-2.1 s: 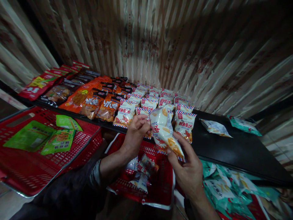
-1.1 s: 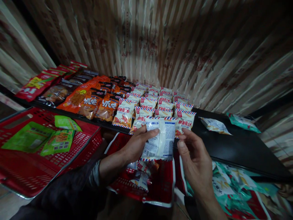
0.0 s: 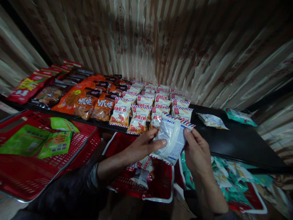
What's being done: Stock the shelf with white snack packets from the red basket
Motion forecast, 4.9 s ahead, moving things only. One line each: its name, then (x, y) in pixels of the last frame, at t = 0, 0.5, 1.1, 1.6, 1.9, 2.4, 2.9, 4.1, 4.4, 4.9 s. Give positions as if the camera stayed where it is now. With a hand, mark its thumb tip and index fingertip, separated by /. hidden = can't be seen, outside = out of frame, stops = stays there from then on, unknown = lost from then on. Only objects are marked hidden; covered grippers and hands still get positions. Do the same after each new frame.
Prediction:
white snack packet with striped edges: (171, 139) (168, 136) (175, 147) (177, 148) (170, 136) (161, 125) (161, 126) (153, 124) (155, 122) (170, 120)
left hand: (170, 141)/(172, 136) (168, 146)/(167, 134) (171, 156)/(174, 142) (171, 153)/(175, 147) (165, 138)/(167, 136) (157, 126)/(160, 124) (159, 128)/(163, 127) (158, 127)/(155, 122) (162, 130)/(158, 123) (163, 135)/(159, 130)
right hand: (185, 129)/(180, 126) (186, 130)/(194, 119) (185, 132)/(182, 132) (187, 130)/(184, 130) (191, 129)/(191, 120) (172, 136)/(168, 127) (172, 135)/(168, 129) (160, 145)/(166, 125) (153, 152)/(169, 124) (169, 143)/(176, 124)

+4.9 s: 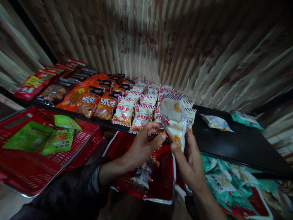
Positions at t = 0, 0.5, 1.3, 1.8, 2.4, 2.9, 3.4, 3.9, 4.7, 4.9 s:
white snack packet with striped edges: (174, 120) (172, 124) (169, 134) (168, 137) (165, 138) (163, 136) (169, 141) (173, 145) (174, 148) (175, 146)
left hand: (167, 135)/(163, 130) (164, 134)/(157, 125) (168, 139)/(162, 131) (168, 140)/(162, 134) (162, 142)/(160, 134) (159, 139)/(157, 131) (168, 144)/(165, 134) (173, 151)/(168, 139) (174, 149)/(169, 144) (177, 149)/(170, 142)
right hand: (172, 144)/(180, 124) (178, 139)/(177, 126) (174, 142)/(170, 134) (172, 146)/(167, 140) (168, 146)/(164, 143) (164, 144)/(161, 138) (173, 149)/(169, 146) (177, 150)/(172, 150) (179, 155)/(174, 155) (180, 153)/(175, 151)

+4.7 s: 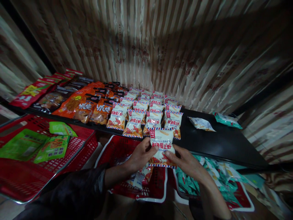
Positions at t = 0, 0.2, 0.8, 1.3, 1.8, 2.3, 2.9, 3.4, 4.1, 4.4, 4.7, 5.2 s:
white snack packet with striped edges: (162, 147) (163, 145) (166, 151) (176, 136) (176, 140) (178, 134) (175, 130) (176, 128) (175, 128) (176, 128) (176, 128) (173, 131)
left hand: (161, 147)/(158, 144) (164, 147)/(159, 142) (166, 158)/(162, 148) (167, 147)/(165, 130) (165, 152)/(167, 134) (165, 146)/(169, 130) (166, 142)/(168, 128) (172, 137)/(170, 123) (171, 138)/(168, 124) (170, 139)/(168, 124) (168, 141)/(167, 126) (155, 128)/(155, 119)
right hand: (165, 152)/(163, 154) (167, 151)/(164, 151) (170, 158)/(168, 155) (178, 143)/(173, 139) (177, 149)/(173, 144) (179, 143)/(175, 139) (176, 137)/(174, 133) (176, 138)/(175, 133) (174, 137)/(176, 128) (172, 136)/(184, 125) (173, 136)/(189, 125) (170, 137)/(182, 125)

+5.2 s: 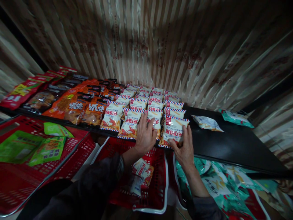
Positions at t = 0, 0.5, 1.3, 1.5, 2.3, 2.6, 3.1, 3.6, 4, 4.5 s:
left hand: (154, 129)/(154, 119) (160, 130)/(154, 117) (154, 130)/(152, 117) (155, 127)/(153, 114) (160, 107)/(160, 103) (161, 111)/(161, 107) (165, 148)/(168, 133) (166, 149)/(167, 132) stops

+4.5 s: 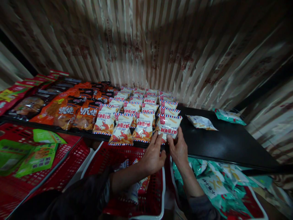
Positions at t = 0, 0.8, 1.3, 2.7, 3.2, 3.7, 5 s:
white snack packet with striped edges: (168, 128) (168, 129) (169, 132) (168, 131) (168, 133) stops
white snack packet with striped edges: (143, 183) hidden hidden hidden hidden hidden (136, 169)
left hand: (163, 151)/(161, 134) (160, 156)/(161, 138) (162, 161)/(165, 142) (159, 163)/(163, 145) (157, 165)/(161, 149) (150, 180)/(157, 166) unknown
right hand: (169, 135)/(178, 125) (167, 137)/(179, 126) (164, 140)/(180, 127) (165, 140)/(179, 126) (165, 141)/(179, 128) (165, 142)/(179, 128) (140, 175)/(133, 171)

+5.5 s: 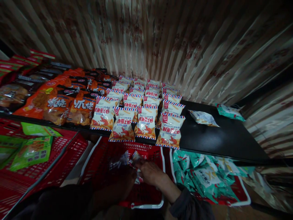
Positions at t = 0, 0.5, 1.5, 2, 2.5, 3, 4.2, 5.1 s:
white snack packet with striped edges: (137, 163) (137, 167) (139, 161) (138, 161) (139, 158) (138, 160) (127, 117) (127, 118)

